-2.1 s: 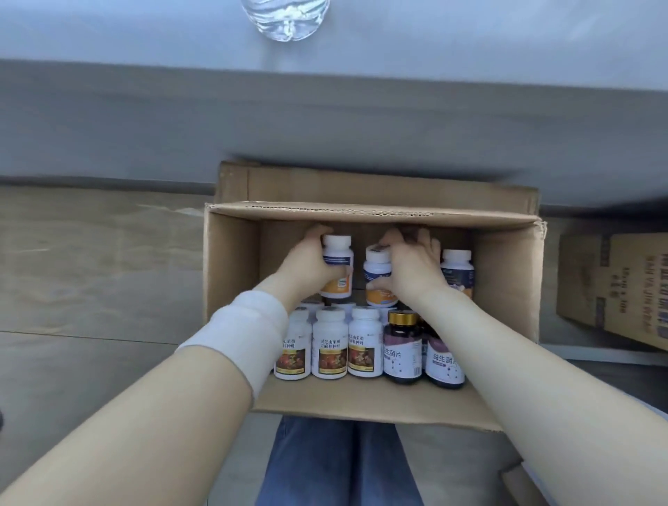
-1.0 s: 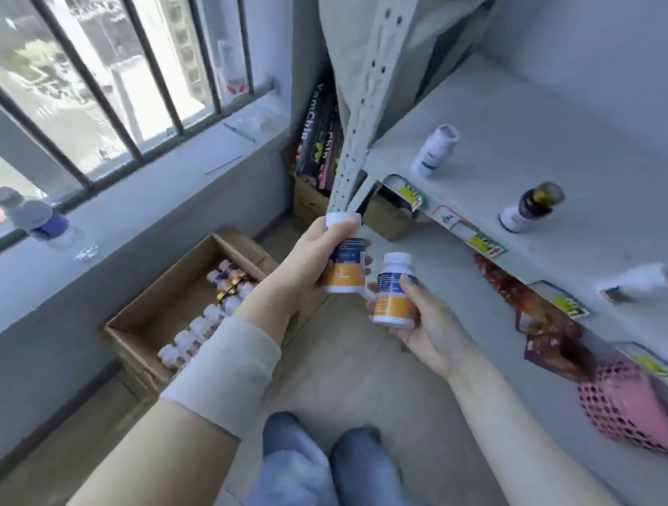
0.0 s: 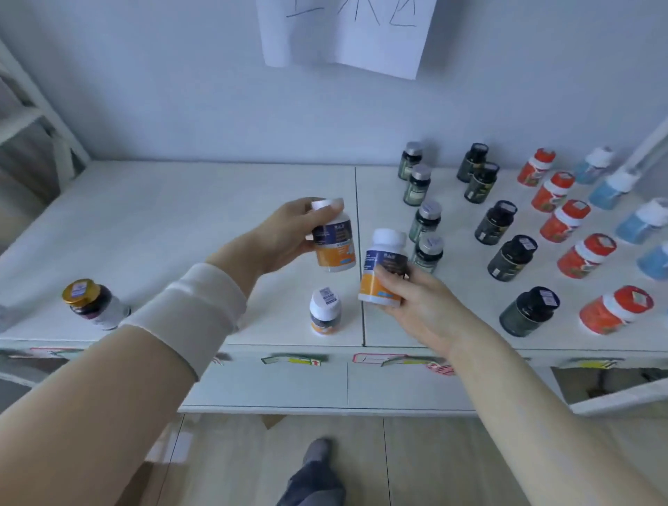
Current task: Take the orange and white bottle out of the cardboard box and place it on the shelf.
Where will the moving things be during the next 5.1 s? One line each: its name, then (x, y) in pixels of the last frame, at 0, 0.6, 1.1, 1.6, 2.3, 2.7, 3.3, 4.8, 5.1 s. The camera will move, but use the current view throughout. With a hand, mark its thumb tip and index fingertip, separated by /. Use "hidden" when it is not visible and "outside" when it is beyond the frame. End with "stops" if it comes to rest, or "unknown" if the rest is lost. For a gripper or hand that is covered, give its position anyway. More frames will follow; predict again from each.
orange and white bottle: (333, 237) (323, 162) (331, 159) stops
orange and white bottle: (383, 268) (330, 188) stops
left hand: (340, 204)/(345, 212) (329, 156)/(327, 142) (335, 163)/(334, 146) (334, 157)/(326, 131) (204, 254)/(182, 199) outside outside outside outside
right hand: (374, 270)/(365, 259) (319, 200)/(333, 183) (323, 202)/(336, 185) (330, 207)/(347, 176) (267, 249)/(290, 194) outside outside outside outside

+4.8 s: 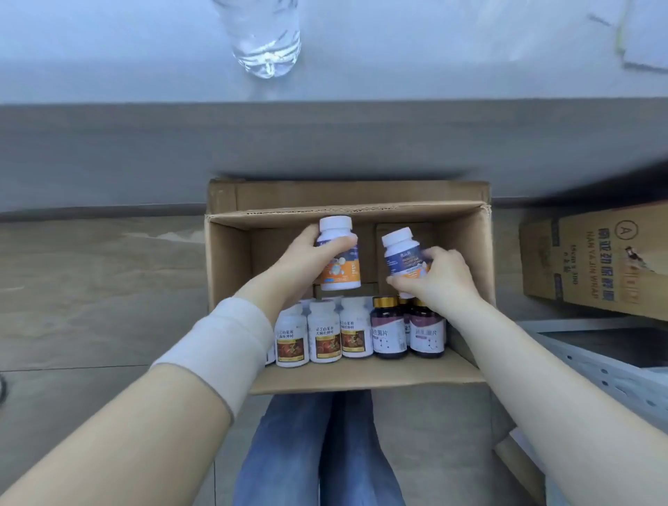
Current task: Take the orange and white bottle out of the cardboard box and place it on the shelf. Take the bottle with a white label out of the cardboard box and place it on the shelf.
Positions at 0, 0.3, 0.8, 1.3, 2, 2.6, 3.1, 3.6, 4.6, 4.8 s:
orange and white bottle: (338, 254) (397, 352) hidden hidden hidden hidden hidden hidden hidden hidden
orange and white bottle: (405, 261) (598, 471) hidden hidden hidden hidden hidden hidden hidden hidden
left hand: (355, 239)/(348, 231) (425, 293)/(442, 318) unknown
right hand: (387, 278)/(413, 257) (505, 458)/(557, 402) unknown

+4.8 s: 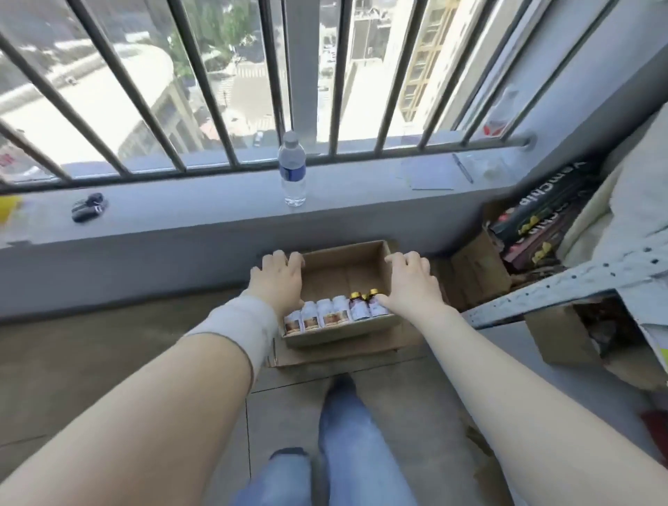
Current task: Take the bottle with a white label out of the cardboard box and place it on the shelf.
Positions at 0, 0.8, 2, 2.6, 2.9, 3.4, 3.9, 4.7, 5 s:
white bottle with picture label: (310, 316) (310, 316) (323, 263) (460, 307) outside outside outside outside outside
white bottle with picture label: (326, 313) (326, 313) (350, 290) (484, 380) outside hidden outside outside outside
left hand: (305, 296)/(297, 260) (331, 311)/(322, 298) (326, 257)/(323, 249) (487, 287)/(478, 302) outside unknown
right hand: (376, 292)/(389, 255) (336, 309)/(343, 288) (345, 296)/(348, 274) (481, 373)/(459, 359) outside unknown

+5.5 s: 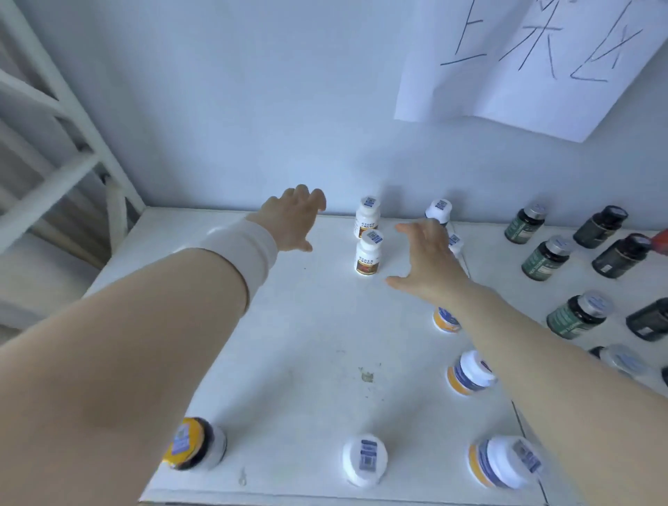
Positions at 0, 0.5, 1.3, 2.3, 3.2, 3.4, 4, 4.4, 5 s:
white bottle with picture label: outside outside outside outside outside outside outside outside (364, 304)
white bottle with picture label: hidden hidden hidden outside outside outside outside outside (384, 364)
left hand: (312, 245)/(317, 203) outside/(87, 450) unknown
right hand: (384, 276)/(396, 225) (292, 493)/(281, 373) outside outside outside outside outside outside (364, 376)/(388, 342)

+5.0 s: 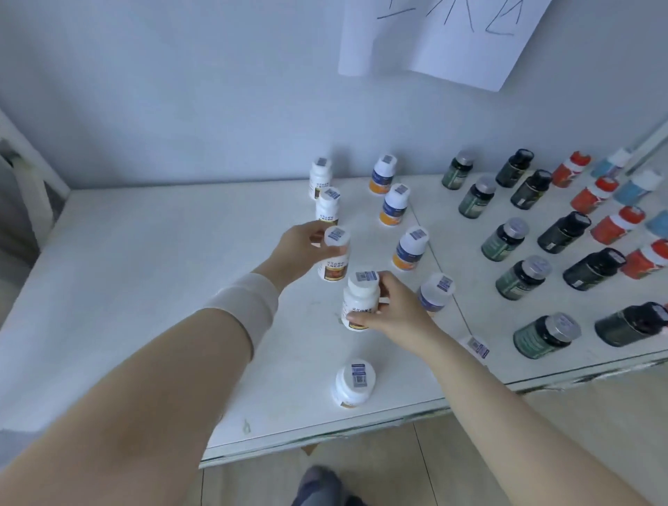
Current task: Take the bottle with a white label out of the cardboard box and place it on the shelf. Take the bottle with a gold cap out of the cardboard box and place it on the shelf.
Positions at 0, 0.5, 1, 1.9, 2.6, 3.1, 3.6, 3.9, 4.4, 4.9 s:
white bottle with picture label: (360, 300) (348, 307) stops
left hand: (346, 249)/(342, 231) (351, 259)/(346, 237) (343, 257)/(324, 221) outside outside outside outside outside outside outside
right hand: (345, 314)/(360, 283) (338, 328)/(347, 292) (348, 331)/(360, 280) outside outside outside outside outside outside outside

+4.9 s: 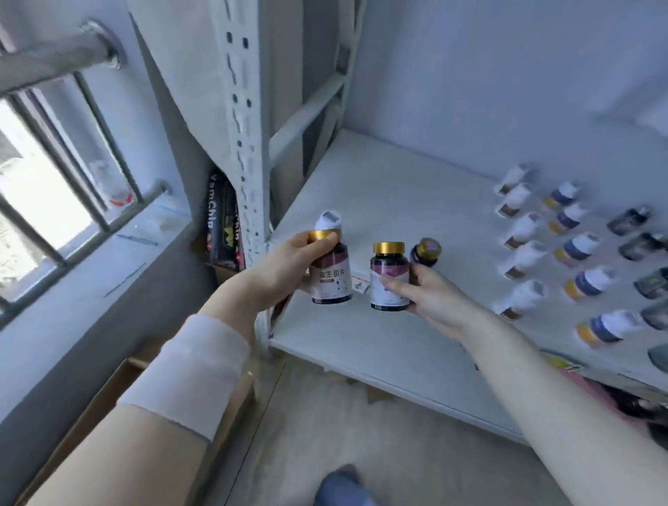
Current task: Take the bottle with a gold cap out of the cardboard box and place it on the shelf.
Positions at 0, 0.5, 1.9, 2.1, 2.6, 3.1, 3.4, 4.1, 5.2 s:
dark bottle with gold cap: (330, 268) (432, 188) (444, 147) (444, 147) (444, 147) hidden hidden hidden hidden
dark bottle with gold cap: (389, 276) (479, 209) (441, 173) (442, 169) hidden hidden hidden hidden hidden
dark bottle with gold cap: (176, 419) (176, 419) (176, 419) (176, 419) (176, 419) (176, 419) (176, 419) (176, 419) (95, 432)
dark bottle with gold cap: hidden hidden hidden hidden (188, 399) (188, 399) (188, 399) (188, 399) (161, 405)
left hand: (336, 236)/(341, 246) (451, 163)/(442, 175) (442, 154)/(437, 134) (423, 143)/(427, 124) (372, 182)/(371, 148) (147, 357)/(128, 319) (63, 490)/(39, 473) (160, 418)/(147, 424) (97, 414)/(94, 408)
right hand: (377, 279)/(374, 270) (466, 203)/(461, 205) (428, 186)/(449, 170) (449, 176)/(472, 156) (437, 194)/(449, 158) (217, 319)/(219, 276) (142, 412)/(141, 377) (186, 406)/(191, 384) (154, 422)/(166, 398)

